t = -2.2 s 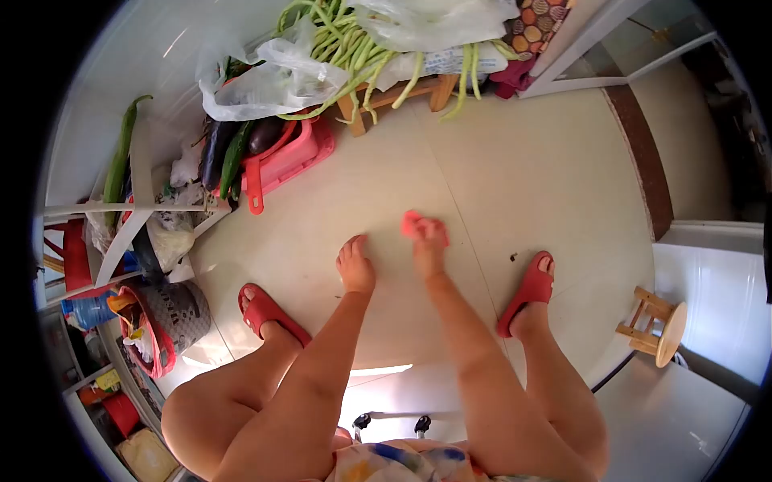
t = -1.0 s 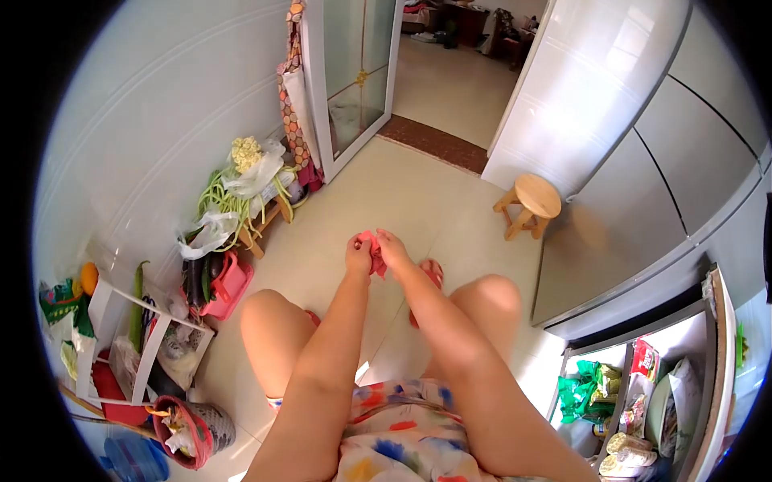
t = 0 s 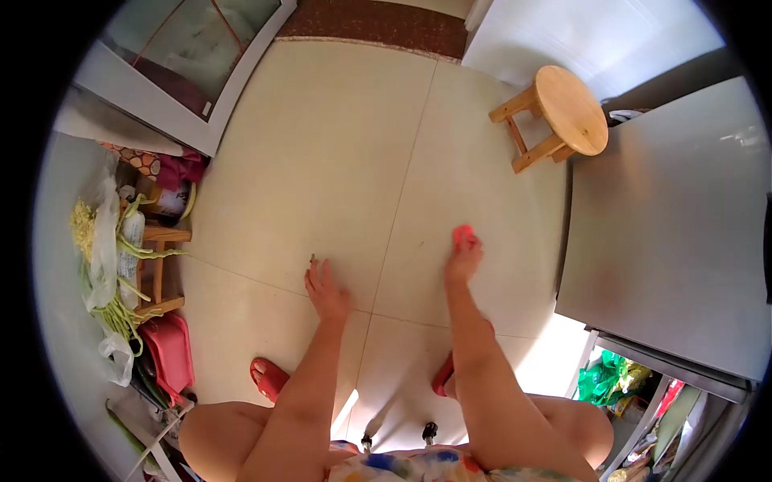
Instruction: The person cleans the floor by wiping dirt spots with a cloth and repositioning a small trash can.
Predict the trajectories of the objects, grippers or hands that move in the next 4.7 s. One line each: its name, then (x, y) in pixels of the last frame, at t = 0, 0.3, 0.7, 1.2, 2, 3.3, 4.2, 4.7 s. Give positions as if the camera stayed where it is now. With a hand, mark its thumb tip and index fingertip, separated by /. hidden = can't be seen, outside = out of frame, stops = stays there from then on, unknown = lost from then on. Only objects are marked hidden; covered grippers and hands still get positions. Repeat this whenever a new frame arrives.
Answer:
pink cleaning cloth: (463, 236) (364, 255) (486, 207) (315, 238) (358, 150) (388, 231) (373, 266) (412, 276)
left hand: (342, 288)/(326, 262) (326, 274)/(310, 249) (330, 273)/(308, 250) (320, 272)/(307, 251) (315, 271)/(306, 251) (343, 282)/(336, 260) (350, 290)/(351, 265) (371, 298)/(376, 276)
right hand: (460, 241)/(465, 230) (374, 264)/(368, 252) (479, 211)/(489, 200) (331, 247)/(314, 236) (368, 164)/(352, 148) (398, 247)/(386, 229) (380, 271)/(370, 255) (416, 291)/(411, 272)

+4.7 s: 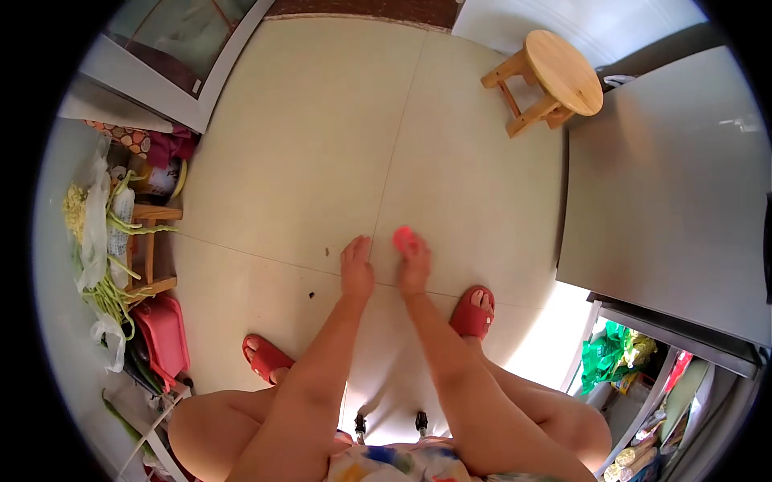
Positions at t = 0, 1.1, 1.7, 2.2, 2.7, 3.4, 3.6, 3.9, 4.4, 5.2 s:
pink cleaning cloth: (405, 239) (296, 277) (309, 289) (295, 286) (320, 320) (416, 355) (482, 335) (509, 327) (416, 309) (391, 300)
left hand: (363, 262)/(367, 239) (294, 291)/(287, 272) (292, 338)/(283, 322) (275, 341)/(264, 327) (295, 348)/(285, 331) (353, 373)/(346, 356) (367, 363)/(360, 345) (354, 350)/(348, 330) (360, 334)/(356, 313) (359, 333)/(357, 310)
right hand: (409, 255)/(404, 234) (304, 283)/(292, 273) (316, 298)/(301, 285) (306, 297)/(288, 285) (323, 320)/(311, 303) (419, 354)/(423, 335) (480, 337)/(489, 321) (506, 326)/(517, 319) (418, 317)/(418, 303) (397, 309)/(388, 299)

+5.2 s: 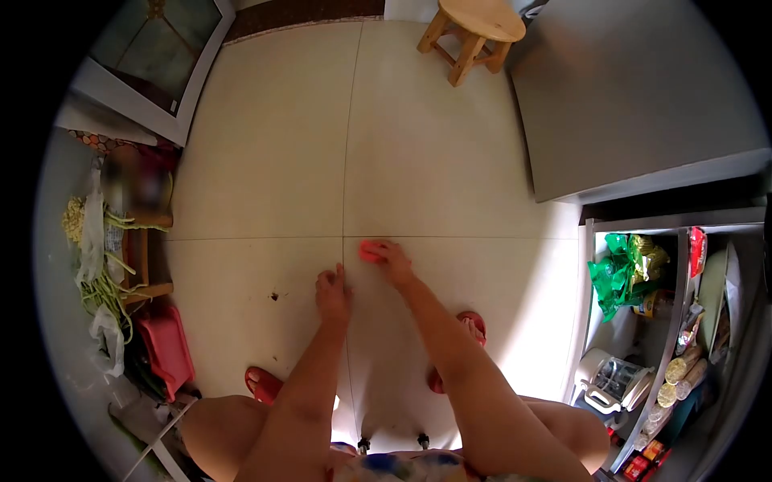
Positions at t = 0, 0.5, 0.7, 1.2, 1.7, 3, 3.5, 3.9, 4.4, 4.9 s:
pink cleaning cloth: (372, 251) (435, 257) (348, 264) (394, 185) (315, 240) (249, 295) (252, 238) (220, 279) (197, 240) (180, 311)
left hand: (347, 292)/(339, 265) (347, 292)/(340, 265) (330, 282)/(321, 262) (298, 279)/(292, 260) (278, 293)/(270, 273) (250, 345)/(238, 331) (237, 343)/(225, 328) (233, 337)/(221, 322) (220, 335)/(208, 320) (217, 357)/(205, 345)
right hand: (380, 259)/(368, 249) (432, 267)/(440, 253) (350, 280)/(345, 261) (394, 194)/(394, 178) (319, 246)/(313, 231) (259, 305)/(241, 296) (260, 246)/(248, 234) (226, 285)/(219, 274) (202, 248)/(187, 240) (185, 315)/(174, 319)

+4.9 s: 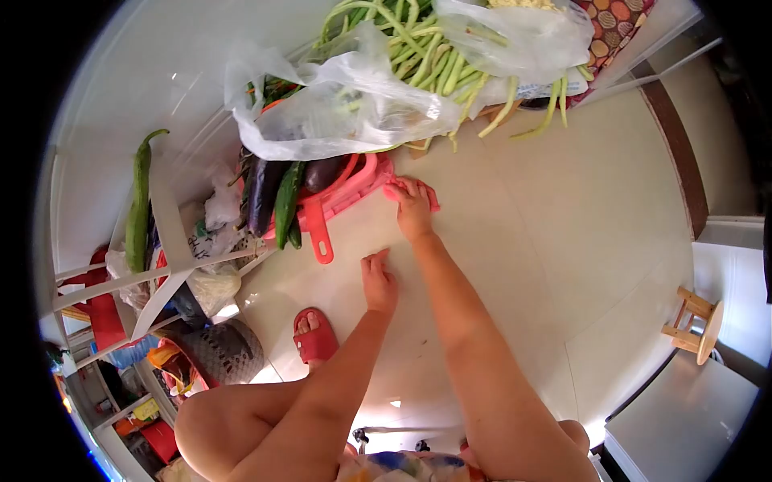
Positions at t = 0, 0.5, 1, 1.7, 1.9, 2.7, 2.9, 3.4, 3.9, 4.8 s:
pink cleaning cloth: (405, 192) (370, 265) (476, 306) (402, 316) (487, 283) (481, 252) (476, 232) (360, 244) (380, 320) (430, 469)
left hand: (382, 276)/(387, 253) (344, 295)/(341, 287) (379, 314)/(378, 305) (371, 303)/(370, 297) (368, 309)/(369, 300) (357, 298)/(357, 290) (350, 291)/(350, 283) (338, 278)/(338, 270) (345, 311)/(342, 301) (363, 441)/(358, 434)
right hand: (403, 200)/(389, 185) (370, 278)/(350, 273) (477, 309)/(477, 291) (410, 326)/(403, 313) (485, 284)/(491, 271) (471, 254)/(479, 238) (475, 246)/(473, 223) (366, 253)/(348, 242) (382, 322)/(372, 309) (430, 473)/(441, 459)

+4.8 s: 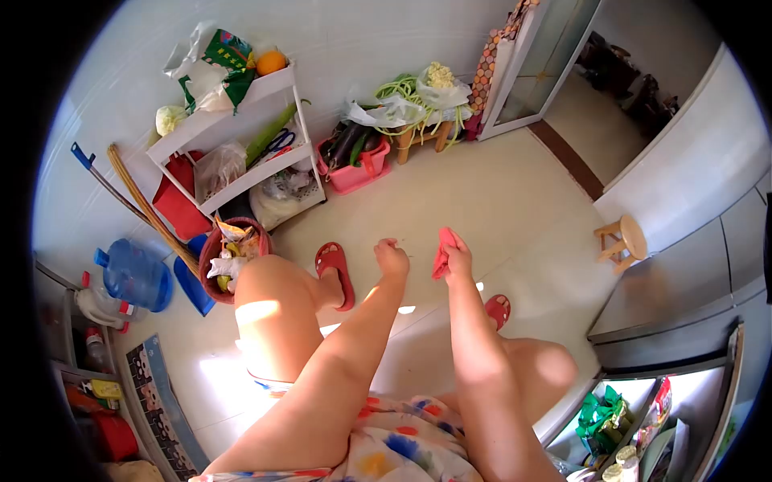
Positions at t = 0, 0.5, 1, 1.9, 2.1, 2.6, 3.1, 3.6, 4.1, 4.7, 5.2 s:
pink cleaning cloth: (444, 249) (439, 254) (445, 262) (408, 242) (417, 241) (481, 255) (452, 246) (458, 261) (470, 263) (467, 261) (458, 267)
left hand: (395, 251)/(393, 241) (375, 260)/(372, 251) (379, 267)/(374, 262) (362, 260)/(355, 242) (367, 256)/(356, 241) (386, 255)/(381, 236) (385, 254)/(381, 236) unknown
right hand: (444, 244)/(447, 228) (438, 248)/(443, 234) (446, 257)/(449, 248) (409, 251)/(405, 238) (418, 247)/(417, 238) (478, 260)/(483, 253) (452, 249)/(455, 243) (458, 264)/(457, 260) (468, 266)/(467, 263) (466, 263)/(464, 261) (453, 272)/(456, 261)

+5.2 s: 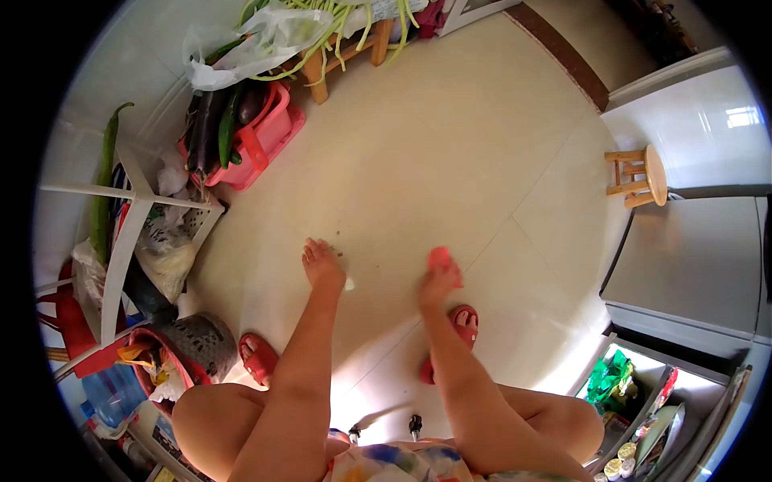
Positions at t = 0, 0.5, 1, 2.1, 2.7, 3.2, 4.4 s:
pink cleaning cloth: (442, 261) (475, 241) (431, 185) (268, 183) (237, 219) (254, 213) (330, 138)
left hand: (337, 265)/(318, 240) (329, 260)/(319, 239) (332, 261)/(326, 238) (262, 270)/(256, 254) (242, 276)/(236, 265) (243, 279)/(237, 268) (255, 269)/(250, 257)
right hand: (435, 269)/(437, 253) (475, 239)/(486, 230) (420, 193)/(426, 175) (264, 198)/(259, 180) (239, 218)/(235, 212) (263, 226)/(251, 214) (330, 145)/(327, 129)

